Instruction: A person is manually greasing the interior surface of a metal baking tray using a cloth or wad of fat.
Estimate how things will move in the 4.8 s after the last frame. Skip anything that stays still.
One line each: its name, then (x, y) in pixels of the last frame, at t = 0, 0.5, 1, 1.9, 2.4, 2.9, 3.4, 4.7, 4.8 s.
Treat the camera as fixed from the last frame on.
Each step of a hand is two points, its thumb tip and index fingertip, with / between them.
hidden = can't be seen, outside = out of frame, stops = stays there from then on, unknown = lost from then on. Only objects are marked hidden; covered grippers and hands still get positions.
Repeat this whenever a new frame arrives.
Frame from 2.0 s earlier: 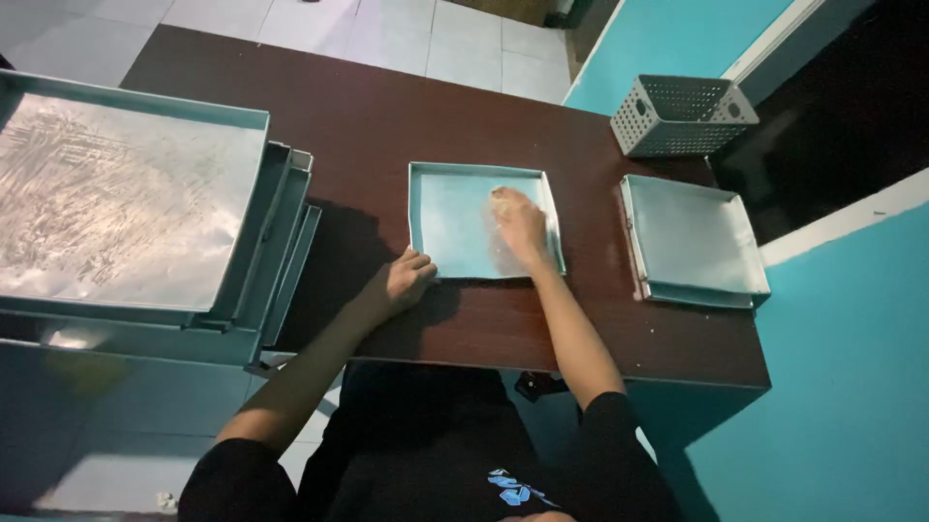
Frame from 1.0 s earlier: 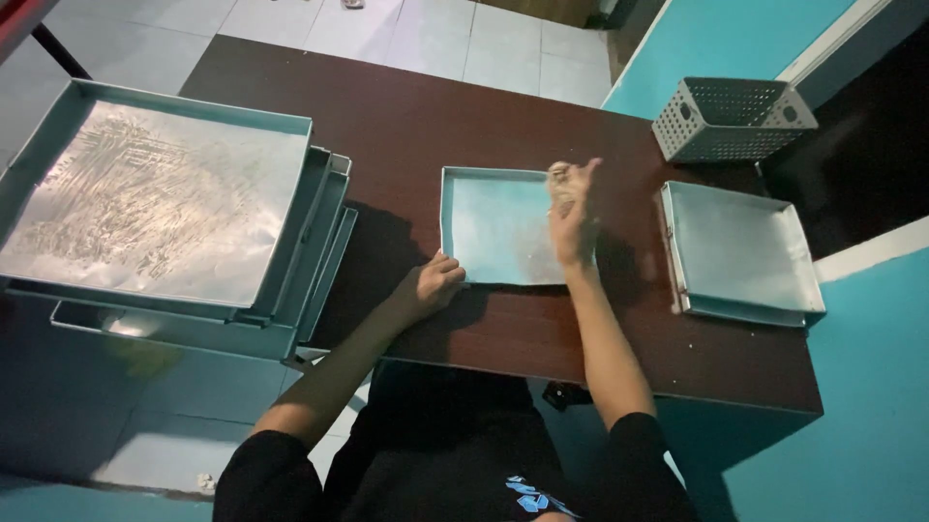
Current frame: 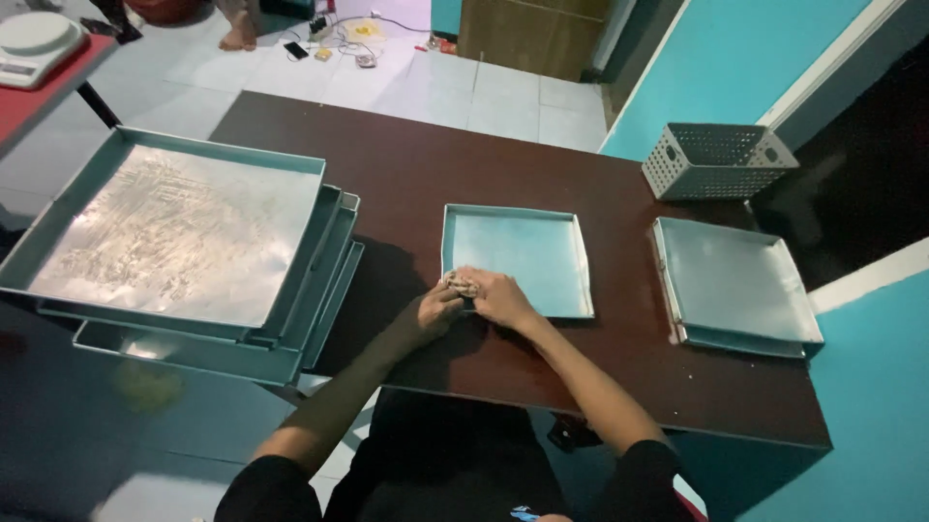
crumpled beige greasing cloth: (463, 284) (514, 250) (472, 275) (463, 283) (533, 238) (478, 281) (530, 241) (446, 297) (445, 295)
left hand: (470, 309)/(464, 309) (463, 310)/(457, 309) (461, 309)/(458, 309) (470, 299)/(463, 304) (463, 311)/(459, 313) (465, 313)/(462, 312) (462, 313)/(469, 308) (457, 308)/(445, 273) (453, 315)/(443, 279)
right hand: (475, 294)/(457, 272) (504, 267)/(503, 253) (481, 290)/(468, 265) (471, 294)/(457, 268) (524, 250)/(530, 228) (475, 287)/(471, 272) (528, 247)/(529, 233) (455, 292)/(447, 289) (461, 304)/(453, 302)

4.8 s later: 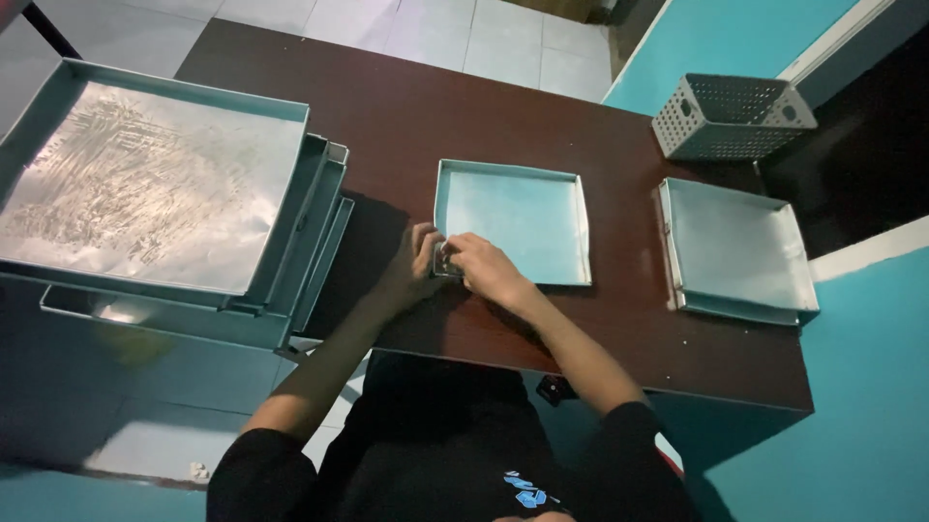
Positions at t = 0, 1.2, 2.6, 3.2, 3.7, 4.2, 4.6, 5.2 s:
crumpled beige greasing cloth: (446, 258) (451, 252) (456, 249) (440, 237) (467, 245) (506, 222) (474, 260) (566, 228)
left hand: (454, 280)/(445, 243) (453, 286)/(439, 251) (465, 281)/(435, 223) (459, 277)/(429, 218) (458, 280)/(439, 230) (453, 278)/(439, 257) stops
right hand: (462, 268)/(453, 266) (469, 269)/(444, 243) (468, 242)/(460, 244) (458, 256)/(448, 235) (481, 255)/(462, 239) (518, 245)/(501, 216) (499, 270)/(466, 251) (581, 244)/(568, 237)

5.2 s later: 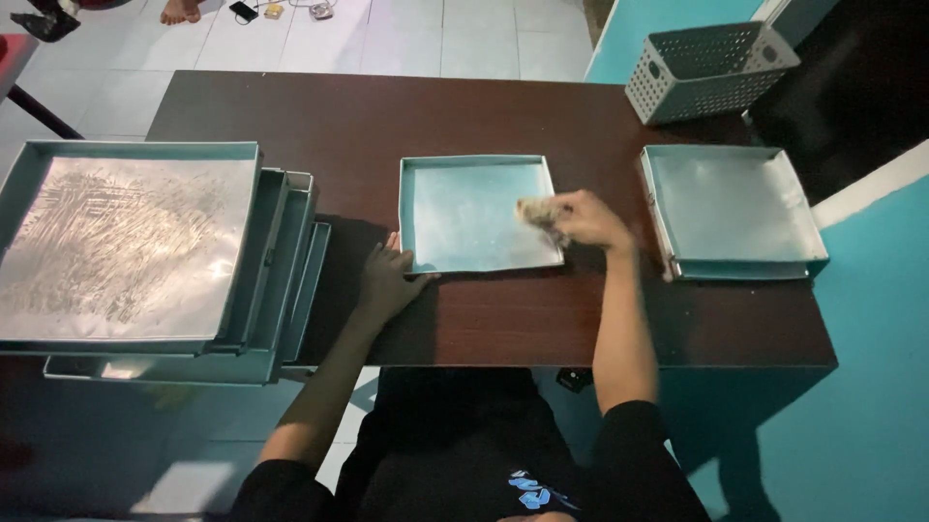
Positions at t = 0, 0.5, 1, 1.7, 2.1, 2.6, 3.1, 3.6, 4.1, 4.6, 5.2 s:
crumpled beige greasing cloth: (539, 213) (463, 231) (510, 198) (430, 251) (508, 207) (507, 207) (421, 219) (414, 181) (420, 175) (520, 162) (538, 222)
left hand: (435, 276)/(415, 263) (432, 272)/(412, 264) (432, 273)/(406, 267) (439, 274)/(413, 263) (435, 275)/(411, 268) (431, 280)/(408, 274) (438, 284)/(418, 274) (436, 260)/(435, 237) (450, 272)/(440, 279) stops
right hand: (556, 227)/(542, 222) (473, 245)/(468, 229) (513, 215)/(512, 192) (436, 262)/(429, 240) (512, 218)/(511, 203) (505, 220)/(509, 192) (432, 231)/(419, 216) (421, 191)/(419, 173) (432, 181)/(430, 160) (521, 168)/(525, 157) (542, 221)/(548, 228)

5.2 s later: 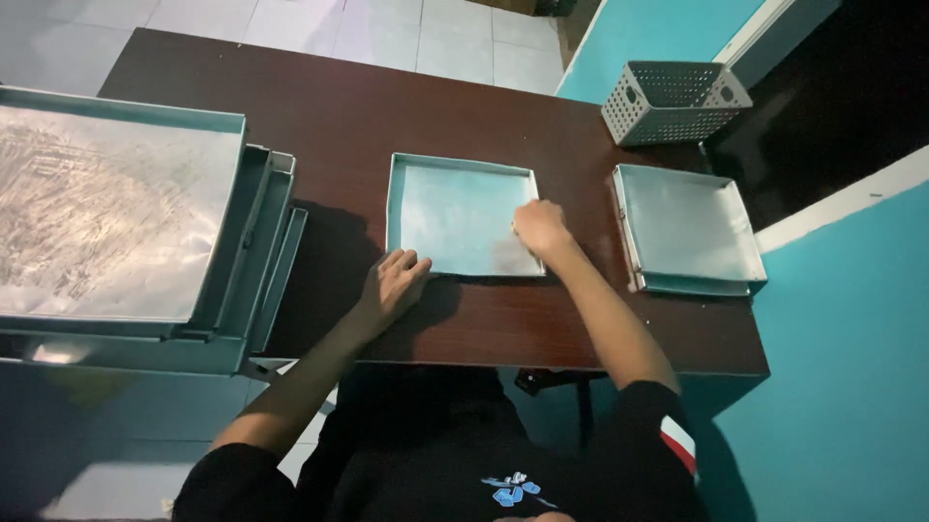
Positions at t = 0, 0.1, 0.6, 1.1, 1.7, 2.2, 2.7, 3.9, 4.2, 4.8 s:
small square metal baking tray: (464, 216) (466, 217) (469, 219) (472, 225) stops
crumpled beige greasing cloth: (520, 226) (522, 244) (518, 277) (431, 265) (492, 199) (407, 258) (467, 173) (450, 176) (420, 231) (448, 215)
left hand: (434, 259)/(421, 271) (429, 252)/(421, 268) (428, 263)/(422, 269) (437, 275)/(410, 244) (427, 284)/(398, 244) (425, 273)/(392, 237) (432, 285)/(397, 236) (429, 282)/(402, 225) stops
right hand: (524, 225)/(528, 233) (526, 247)/(530, 251) (516, 275)/(515, 271) (430, 257)/(417, 257) (491, 207)/(501, 191) (416, 273)/(409, 263) (470, 194)/(471, 161) (454, 198)/(447, 168) (434, 249)/(411, 233) (458, 230)/(438, 191)

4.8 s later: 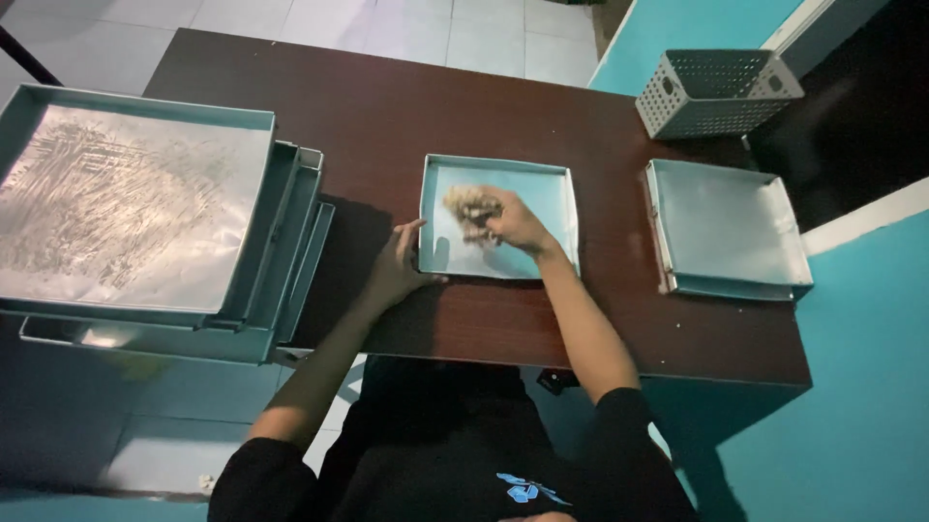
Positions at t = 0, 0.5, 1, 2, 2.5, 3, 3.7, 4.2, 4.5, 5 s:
crumpled beige greasing cloth: (469, 210) (443, 238) (513, 181) (435, 198) (435, 161) (444, 167) (546, 180) (542, 241) (550, 253) (540, 254)
left hand: (447, 281)/(422, 220) (450, 281)/(425, 222) (444, 279)/(432, 255) (447, 277)/(427, 265) (445, 276)/(428, 247) (451, 264)/(449, 261) (447, 260)/(445, 263) (444, 257)/(442, 260) (454, 281)/(437, 260) (419, 247)/(414, 235)
right hand: (478, 225)/(459, 186) (457, 252)/(434, 238) (493, 193)/(564, 130) (442, 208)/(438, 200) (446, 169)/(443, 154) (456, 175)/(453, 159) (553, 182)/(564, 180) (529, 256)/(553, 255) (553, 281)/(540, 216) (551, 269)/(529, 244)

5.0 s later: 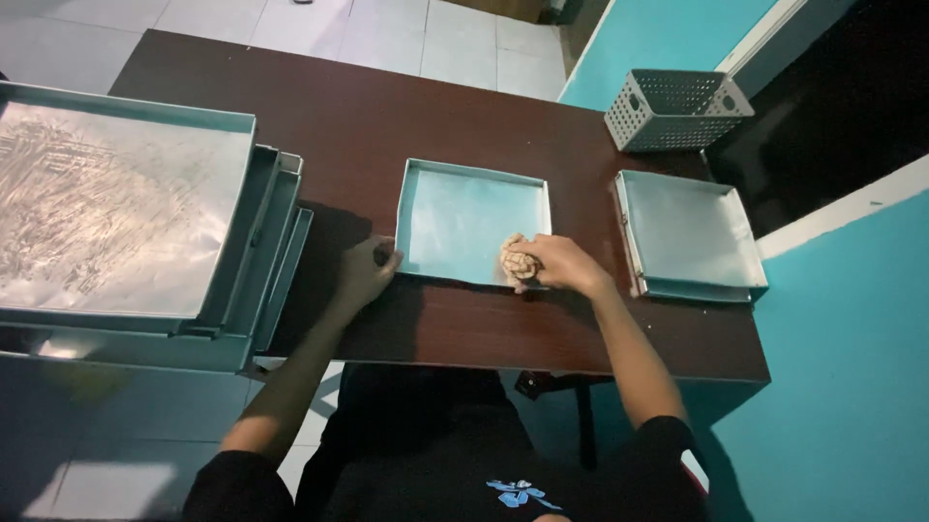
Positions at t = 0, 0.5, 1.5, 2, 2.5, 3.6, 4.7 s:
crumpled beige greasing cloth: (518, 261) (428, 260) (485, 257) (479, 263) (460, 209) (455, 200) (514, 198)
left hand: (399, 255)/(394, 243) (400, 253)/(398, 250) (404, 259)/(399, 238) (406, 256)/(403, 239) (406, 255)/(405, 243) (407, 256)/(405, 241) (412, 248)/(405, 220)
right hand: (529, 276)/(507, 251) (441, 269)/(420, 258) (491, 274)/(480, 247) (474, 288)/(484, 253) (456, 229)/(470, 208) (454, 217)/(449, 199) (509, 207)/(512, 187)

